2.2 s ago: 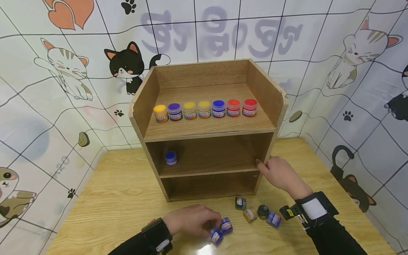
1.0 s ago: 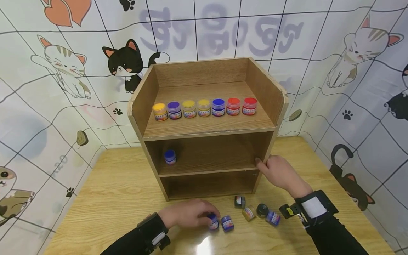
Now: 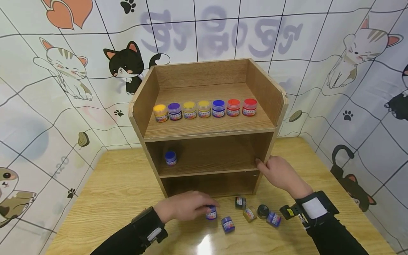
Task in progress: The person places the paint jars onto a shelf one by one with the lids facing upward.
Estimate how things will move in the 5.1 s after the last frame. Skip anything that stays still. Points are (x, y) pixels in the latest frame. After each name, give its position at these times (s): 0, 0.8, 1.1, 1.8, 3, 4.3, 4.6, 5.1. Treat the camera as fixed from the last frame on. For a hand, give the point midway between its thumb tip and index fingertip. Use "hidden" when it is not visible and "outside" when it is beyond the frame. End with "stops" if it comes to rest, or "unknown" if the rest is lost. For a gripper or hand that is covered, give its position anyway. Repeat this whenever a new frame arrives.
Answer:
blue paint jar: (211, 212) (211, 202) (206, 188) (191, 156) (183, 159) stops
left hand: (218, 209) (217, 198) (212, 185) (195, 156) (187, 156) (228, 214) (234, 224) (234, 227)

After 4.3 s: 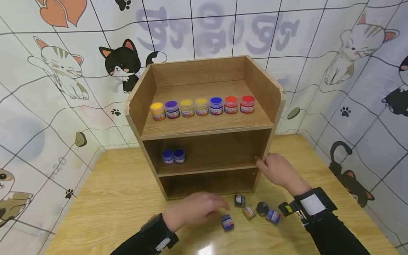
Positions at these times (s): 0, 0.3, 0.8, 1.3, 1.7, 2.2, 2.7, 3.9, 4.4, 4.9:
blue paint jar: (228, 222) (228, 223) (228, 224) (224, 220) (224, 219) (223, 213) (222, 213) (220, 214) (217, 213) (216, 208)
left hand: (226, 212) (233, 222) (233, 225) (230, 223) (230, 221) (229, 215) (229, 214) (228, 212) (224, 210) (223, 205)

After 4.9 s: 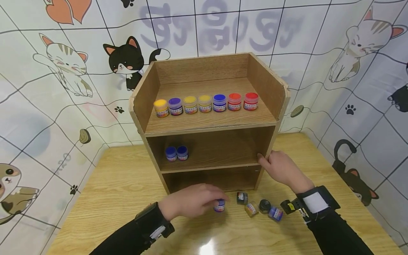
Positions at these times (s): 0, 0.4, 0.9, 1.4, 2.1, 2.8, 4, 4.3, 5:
blue paint jar: (219, 205) (219, 200) (215, 188) (209, 173) (198, 155) (195, 153) stops
left hand: (226, 202) (226, 197) (222, 186) (215, 170) (204, 154) (201, 152) (218, 167) (226, 187) (230, 203)

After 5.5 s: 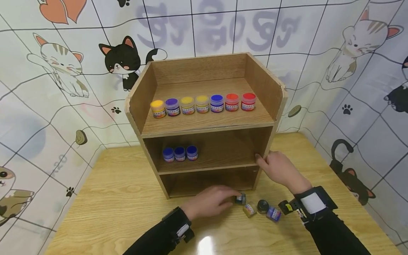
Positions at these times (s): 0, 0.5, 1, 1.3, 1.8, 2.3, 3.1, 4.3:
dark green paint jar: (240, 199) (240, 200) (238, 200) (235, 203) (234, 203) (233, 201) (234, 203) (231, 206)

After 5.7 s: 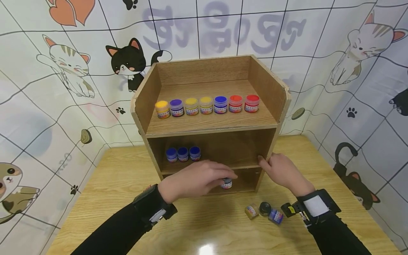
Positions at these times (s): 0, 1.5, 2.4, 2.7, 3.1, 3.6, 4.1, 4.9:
dark green paint jar: (226, 182) (209, 153) stops
left hand: (233, 182) (216, 152) (217, 150) (219, 151) (230, 172) (240, 202) (253, 218) (250, 216)

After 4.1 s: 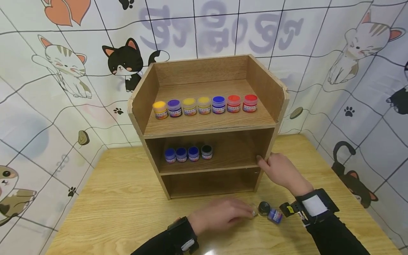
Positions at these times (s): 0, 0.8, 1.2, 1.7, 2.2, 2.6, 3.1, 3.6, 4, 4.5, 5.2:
ochre yellow paint jar: (252, 212) (248, 212) (244, 212) (242, 212) (241, 212) (243, 213) (244, 216) (242, 214) (243, 212) (242, 211) (241, 204)
left hand: (252, 218) (249, 216) (248, 214) (246, 213) (246, 213) (248, 215) (250, 218) (249, 214) (249, 213) (248, 212) (247, 206)

